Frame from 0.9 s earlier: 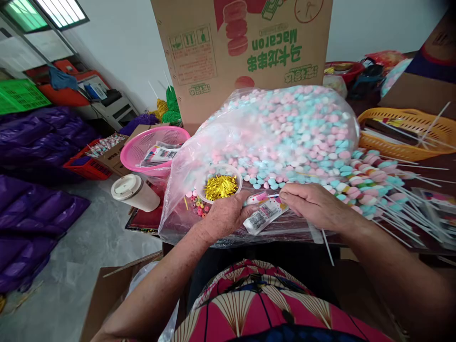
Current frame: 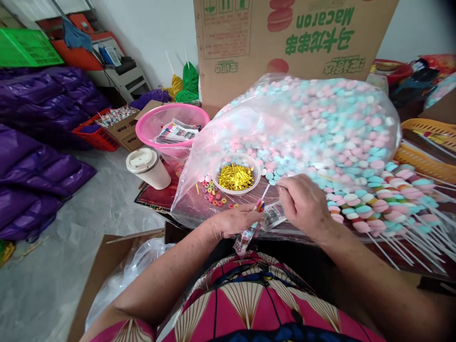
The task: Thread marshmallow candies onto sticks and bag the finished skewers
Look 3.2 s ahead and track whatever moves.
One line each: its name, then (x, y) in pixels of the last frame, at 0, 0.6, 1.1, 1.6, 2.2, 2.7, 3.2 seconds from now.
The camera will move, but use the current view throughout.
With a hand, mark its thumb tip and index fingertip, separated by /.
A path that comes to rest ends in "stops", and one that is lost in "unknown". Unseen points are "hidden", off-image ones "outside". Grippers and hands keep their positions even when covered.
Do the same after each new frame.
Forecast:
bagged marshmallow skewer: (248, 233) (231, 230) (203, 224) (229, 213) (248, 227) (249, 226) (247, 231)
gold twist tie: hidden hidden hidden (240, 192) (249, 203) (257, 205) (257, 201)
left hand: (271, 219)/(264, 227) (229, 220)/(233, 218) (208, 204)/(212, 211) (236, 193)/(237, 199) (257, 207)/(257, 214) (258, 206)/(259, 215) (260, 207)/(261, 196)
right hand: (277, 195)/(270, 198) (233, 212)/(239, 229) (240, 172)/(240, 175) (244, 193)/(244, 197) (258, 207)/(262, 215) (260, 208)/(259, 211) (255, 207)/(259, 216)

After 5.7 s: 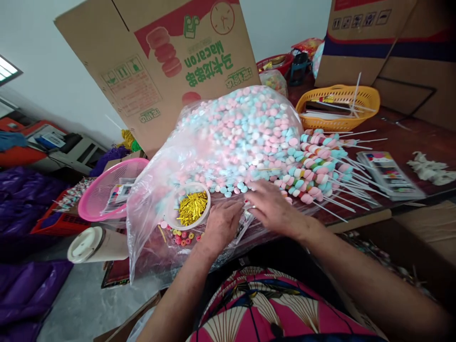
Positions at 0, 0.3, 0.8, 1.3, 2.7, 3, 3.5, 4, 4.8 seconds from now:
clear printed candy bag: (242, 220) (247, 211) (250, 211) (238, 213) (244, 211) (243, 211) (234, 210) (247, 212) (225, 210)
pastel marshmallow skewer: hidden hidden hidden hidden (274, 204) (276, 204) (286, 199) (334, 128) (316, 132)
left hand: (243, 214)/(249, 213) (249, 227)/(247, 231) (253, 231)/(251, 236) (229, 220)/(236, 219) (235, 214)/(237, 214) (232, 211)/(237, 209) (225, 215)/(231, 215) (242, 222)/(242, 235) (222, 211)/(226, 227)
right hand: (254, 210)/(250, 208) (255, 221)/(256, 225) (261, 208)/(277, 225) (346, 175)/(341, 180) (315, 209)/(300, 211) (313, 213)/(299, 211) (319, 209)/(306, 205) (373, 127)/(370, 135) (328, 131)/(331, 135)

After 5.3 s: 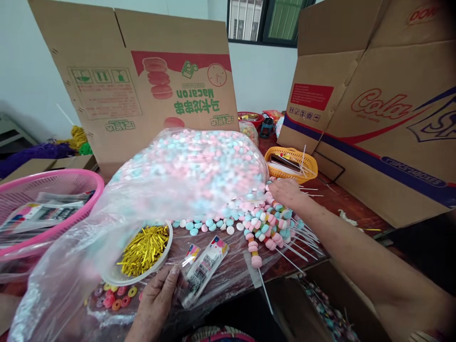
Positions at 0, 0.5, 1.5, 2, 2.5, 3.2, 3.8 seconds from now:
clear printed candy bag: (187, 261) (175, 272) (193, 269) (205, 276) (212, 271) (187, 279) (187, 287)
pastel marshmallow skewer: hidden hidden (244, 260) (226, 231) (223, 229) (229, 272) (232, 281)
left hand: (182, 269)/(186, 288) (170, 288)/(174, 304) (175, 280)/(181, 278) (193, 286)/(198, 276) unknown
right hand: (267, 196)/(266, 190) (283, 191)/(285, 187) (282, 260)/(268, 260) (214, 263)/(217, 268) (224, 252)/(237, 266) (262, 271)/(246, 270) (265, 278)/(246, 278)

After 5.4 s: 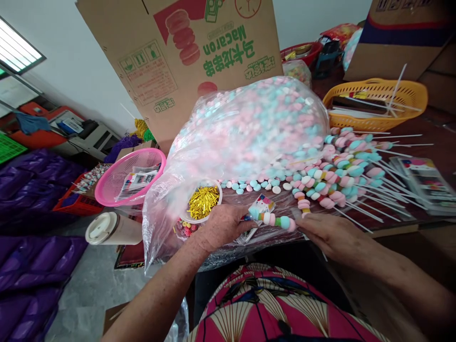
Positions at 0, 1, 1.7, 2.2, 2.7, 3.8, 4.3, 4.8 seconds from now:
clear printed candy bag: (252, 215) (252, 225) (253, 217) (252, 219) (234, 212) (253, 212) (232, 202) (228, 208)
pastel marshmallow skewer: (274, 219) (254, 197) (273, 186) (258, 186) hidden (264, 216) (242, 209) (229, 210)
left hand: (257, 224)/(247, 222) (257, 237)/(253, 218) (248, 231)/(246, 231) (246, 229)/(244, 243) (220, 223)/(225, 225) (238, 208)/(230, 215) (216, 188)/(225, 182) (238, 200)/(243, 209)
right hand: (302, 225)/(294, 230) (256, 222)/(262, 229) (262, 215)/(272, 226) (261, 222)/(261, 218) unknown

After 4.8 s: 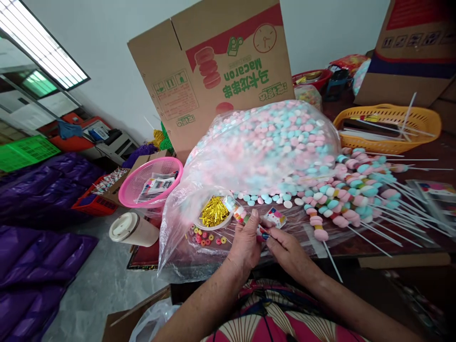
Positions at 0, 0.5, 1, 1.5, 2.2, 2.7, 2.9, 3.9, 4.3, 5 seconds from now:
clear printed candy bag: (243, 217) (236, 216) (244, 227) (253, 237) (242, 261) hidden hidden (197, 273) (216, 281) (220, 278)
pastel marshmallow skewer: (244, 219) (236, 216) (244, 227) (253, 237) (242, 261) (242, 269) (242, 271) (197, 273) (216, 281) (220, 278)
gold twist tie: hidden hidden hidden hidden hidden hidden hidden (200, 240) (214, 246) (214, 244)
left hand: (254, 209)/(258, 218) (238, 201)/(239, 212) (258, 255)/(260, 247) (258, 247)/(265, 239) (255, 249)/(253, 258) (248, 274)/(249, 274) (230, 272)/(235, 265) (198, 252)/(201, 257) (221, 254)/(224, 263) (220, 246)/(226, 260)
right hand: (263, 235)/(271, 250) (259, 239)/(268, 259) (271, 233)/(285, 251) (268, 227)/(276, 237) (249, 229)/(255, 238) (256, 268)/(256, 275) (236, 258)/(242, 276) (203, 240)/(206, 246) (221, 248)/(202, 235) (228, 247)/(216, 220)

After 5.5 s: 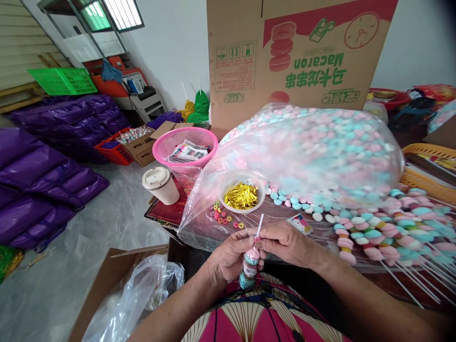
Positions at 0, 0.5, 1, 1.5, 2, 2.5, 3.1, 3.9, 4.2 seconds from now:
clear printed candy bag: (250, 266) (265, 243) (268, 282) (288, 210) (355, 231) hidden hidden hidden hidden
pastel marshmallow skewer: (250, 266) (265, 243) (268, 282) (288, 210) (355, 231) hidden hidden hidden hidden
clear printed candy bag: hidden hidden hidden (313, 223) (313, 223) (313, 223) (325, 227) (325, 221) (323, 221)
left hand: (258, 240)/(259, 240) (265, 224)/(258, 224) unknown
right hand: (254, 242)/(256, 252) (280, 222)/(279, 233) (288, 231)/(287, 241) (273, 233)/(281, 246) (348, 244)/(346, 236) outside (328, 239)/(326, 229) (446, 258)/(430, 256) (439, 270)/(407, 247)

